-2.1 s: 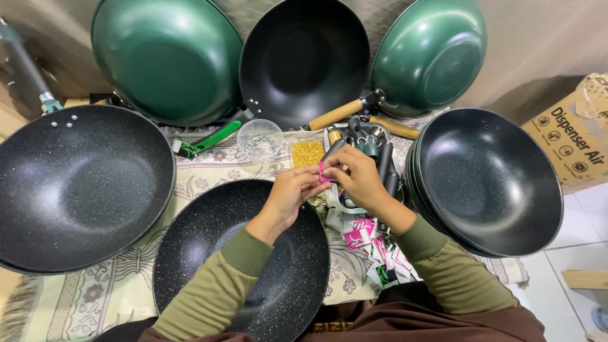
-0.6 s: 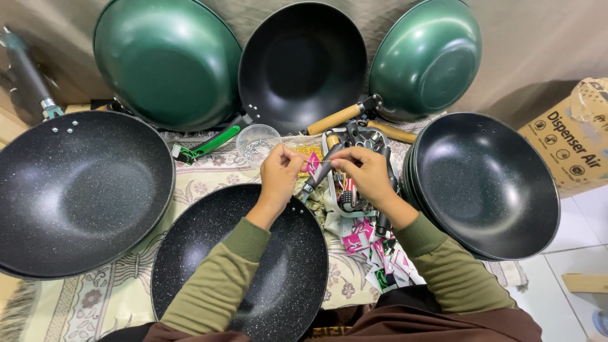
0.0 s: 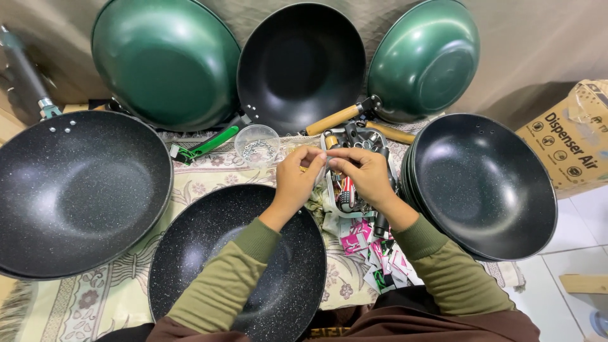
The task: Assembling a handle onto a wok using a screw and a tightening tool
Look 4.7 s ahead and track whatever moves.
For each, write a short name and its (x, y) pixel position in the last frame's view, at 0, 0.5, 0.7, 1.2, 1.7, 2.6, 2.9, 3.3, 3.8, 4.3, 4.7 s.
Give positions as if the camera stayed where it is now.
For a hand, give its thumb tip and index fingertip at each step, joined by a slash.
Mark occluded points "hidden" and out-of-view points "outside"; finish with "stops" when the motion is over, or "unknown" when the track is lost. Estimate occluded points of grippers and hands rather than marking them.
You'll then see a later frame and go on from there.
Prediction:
eye bolt with green end cap: (364, 156) (364, 156) (364, 156) (364, 156) (364, 156) (372, 139) (377, 121) (366, 129) (356, 134) (357, 141) (348, 139)
left hand: (324, 157)/(325, 158) (336, 151)/(336, 159) (339, 154)/(339, 160) (353, 221)/(346, 223) (358, 219)/(348, 217) (378, 173)/(364, 155) (369, 164)/(373, 155) (355, 143)/(362, 140) (346, 142)/(349, 148) (344, 149)/(350, 152) (342, 144)/(342, 149)
right hand: (332, 161)/(331, 152) (340, 155)/(340, 149) (346, 155)/(346, 149) (360, 224)/(363, 227) (365, 212)/(364, 209) (368, 139)/(374, 128) (379, 112)/(384, 96) (381, 113)/(367, 100) (367, 112)/(356, 110) (371, 117)/(358, 116) (367, 117)/(361, 100)

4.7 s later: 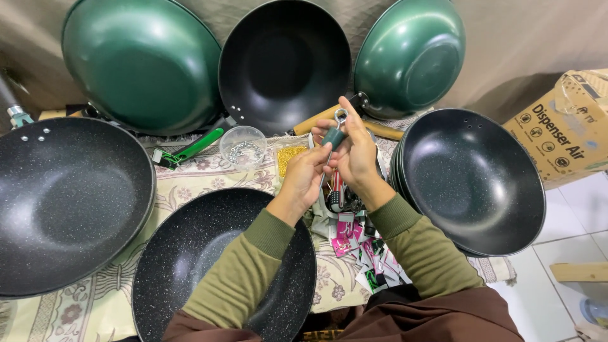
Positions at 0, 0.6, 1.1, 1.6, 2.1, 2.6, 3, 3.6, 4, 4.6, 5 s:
eye bolt with green end cap: (333, 139) (326, 138) (359, 129) (379, 114) (362, 108) (342, 121) (317, 138) (319, 140) stops
dark grey wok handle: hidden hidden (318, 157) (306, 172) stops
black speckled wok: (224, 272) (224, 272) (224, 272) (224, 281) (222, 282) (218, 281) stops
left hand: (328, 144)/(329, 149) (320, 156)/(316, 145) (316, 164)/(315, 148) (307, 189)/(289, 193) stops
right hand: (352, 116)/(346, 99) (319, 136)/(333, 112) (362, 116)/(376, 108) (378, 107)/(404, 98) (362, 100)/(382, 88) (341, 112)/(352, 103) (317, 130)/(317, 118) (318, 134)/(320, 117) (320, 134)/(327, 121) (335, 121)/(330, 127) (331, 122)/(328, 124)

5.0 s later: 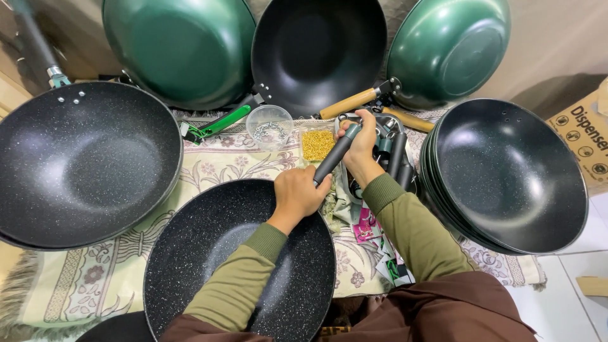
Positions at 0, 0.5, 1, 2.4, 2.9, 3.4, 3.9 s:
right hand: (363, 111)/(359, 113) (372, 111)/(362, 113) (374, 114)/(357, 105) (374, 118)/(361, 108) (360, 120)/(363, 111) (375, 114)/(357, 105) (369, 115)/(352, 102)

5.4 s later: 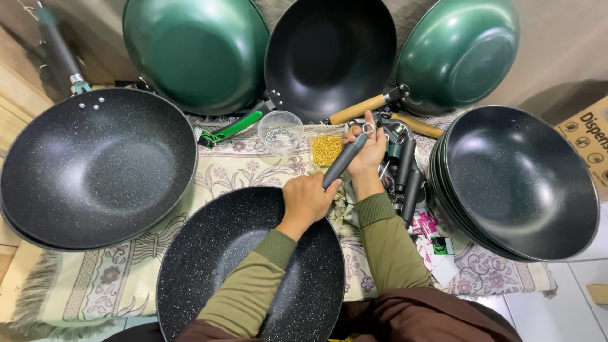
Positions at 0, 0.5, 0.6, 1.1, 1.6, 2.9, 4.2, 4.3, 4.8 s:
right hand: (382, 125)/(370, 111) (368, 127)/(364, 116) (368, 126)/(366, 125) (372, 126)/(364, 112) (371, 130)/(360, 114) (369, 125)/(366, 117) (374, 125)/(363, 113) stops

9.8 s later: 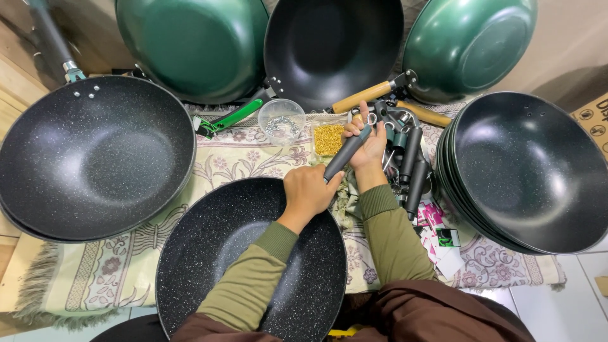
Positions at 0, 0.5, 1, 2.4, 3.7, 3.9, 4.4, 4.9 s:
right hand: (385, 118)/(365, 103) (374, 114)/(367, 101) (378, 118)/(363, 102) (382, 112)/(373, 108) (371, 106)/(369, 109) (370, 106)/(369, 108) (364, 114)/(368, 108) (364, 116)/(368, 108)

